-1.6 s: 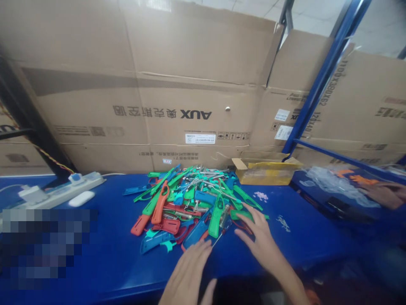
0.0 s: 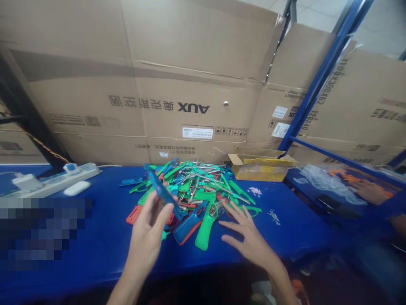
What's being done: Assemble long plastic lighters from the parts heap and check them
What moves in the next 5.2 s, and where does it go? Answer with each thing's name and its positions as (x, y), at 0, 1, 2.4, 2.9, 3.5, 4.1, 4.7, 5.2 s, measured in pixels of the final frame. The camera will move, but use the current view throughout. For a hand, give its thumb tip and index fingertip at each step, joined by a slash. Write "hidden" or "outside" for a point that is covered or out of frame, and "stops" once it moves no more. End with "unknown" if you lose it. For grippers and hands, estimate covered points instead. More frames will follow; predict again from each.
blue lighter shell half: (162, 191) (218, 244) (206, 242) stops
metal nozzle tube with green collar and wires: hidden hidden hidden hidden (167, 130) (167, 146) (144, 158) (145, 195)
blue lighter shell half: hidden hidden hidden hidden hidden (184, 210) (216, 177) (218, 179)
left hand: (171, 204)/(166, 189) (204, 247)/(198, 216) (190, 205)/(192, 201) (207, 176)/(205, 171) (185, 148)/(184, 149) (187, 160)/(186, 160) (170, 165)/(171, 164) (168, 195)/(167, 192)
right hand: (223, 237)/(217, 222) (233, 256)/(228, 239) (202, 256)/(197, 229) (233, 233)/(228, 224) (229, 223)/(226, 216) (184, 213)/(188, 207) (218, 192)/(221, 175) unknown

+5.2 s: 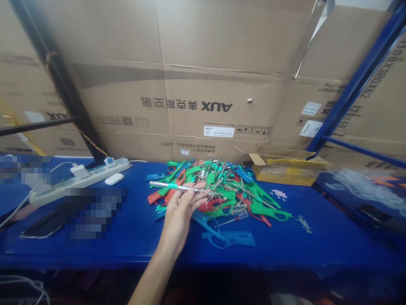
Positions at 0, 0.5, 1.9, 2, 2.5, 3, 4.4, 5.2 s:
blue lighter shell half: (232, 239) (232, 239) (232, 239) hidden hidden hidden (226, 232) (227, 237)
metal nozzle tube with green collar and wires: (175, 186) (169, 179) (173, 211) (179, 215) (186, 221) (199, 224) (188, 231) (191, 230)
left hand: (196, 188)/(193, 186) (190, 181)/(186, 178) (192, 209)/(196, 203) (197, 215)/(202, 208) (207, 220)/(209, 215) (190, 233)/(195, 215) (204, 230)/(210, 229) (205, 229)/(208, 231)

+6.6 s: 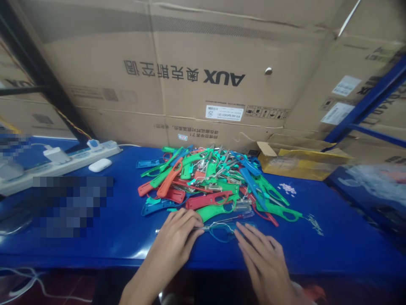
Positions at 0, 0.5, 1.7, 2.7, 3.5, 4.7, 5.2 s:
metal nozzle tube with green collar and wires: (185, 230) (185, 227) (181, 227) (181, 227) (181, 227) (174, 230) (177, 229)
small green plastic trigger: hidden hidden hidden (260, 272) (230, 262) (227, 234) (230, 233)
left hand: (203, 228)/(204, 232) (202, 230)/(206, 224) (193, 171)/(192, 167) (253, 250)/(251, 260) (224, 255)/(229, 247) (221, 228)/(221, 235) (224, 227)/(225, 235)
right hand: (246, 250)/(233, 233) (244, 246)/(242, 229) (243, 247)/(237, 230) (260, 273)/(249, 255) (235, 274)/(228, 268) (240, 240)/(238, 239) (240, 239)/(239, 241)

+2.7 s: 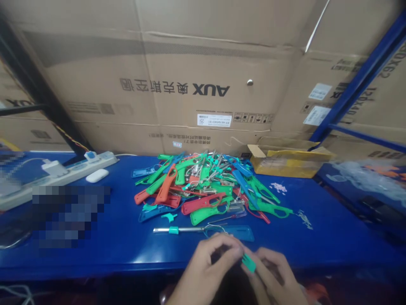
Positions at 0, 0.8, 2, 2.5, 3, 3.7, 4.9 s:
small green plastic trigger: (249, 263) (222, 256) (220, 232) (224, 231) (222, 232) (222, 232) (216, 231)
left hand: (240, 243)/(240, 253) (216, 250)/(221, 244) (215, 227)/(215, 234) (217, 226)/(219, 234) (215, 227)/(218, 232) (213, 229)/(219, 230) (212, 241)/(214, 228)
right hand: (250, 265)/(239, 250) (226, 267)/(220, 263) (233, 237)/(231, 237) (233, 237)/(233, 239) (233, 237)/(233, 241) (234, 238)/(223, 231) (238, 241)/(217, 234)

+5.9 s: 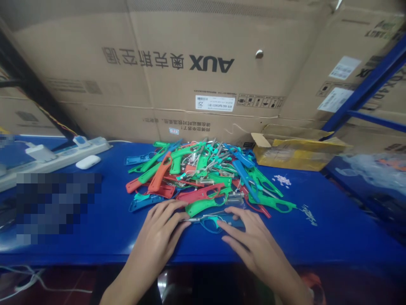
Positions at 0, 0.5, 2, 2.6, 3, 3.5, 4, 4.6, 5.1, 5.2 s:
metal nozzle tube with green collar and wires: (189, 220) (191, 221) (169, 224) stops
left hand: (188, 221)/(191, 219) (189, 221)/(191, 219) (186, 230)/(193, 228) (198, 231)/(202, 220) (199, 221)/(204, 218) (193, 220)/(198, 222) (192, 221)/(196, 220) (193, 221)/(197, 214) (195, 221)/(198, 207) (194, 221)/(197, 206)

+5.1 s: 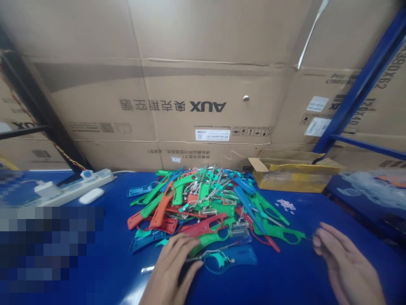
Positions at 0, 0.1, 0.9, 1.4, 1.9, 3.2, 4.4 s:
left hand: (200, 261)/(202, 244) (199, 260)/(201, 241) (165, 259)/(184, 253) (173, 252)/(178, 243) (180, 256)/(185, 241) (189, 174)/(186, 181) (202, 192)/(201, 191)
right hand: (318, 232)/(319, 224) (317, 232)/(317, 227) (307, 199)/(306, 198) (263, 177)/(262, 171) (238, 191)/(236, 183) (224, 190)/(223, 193) (239, 177)/(238, 170)

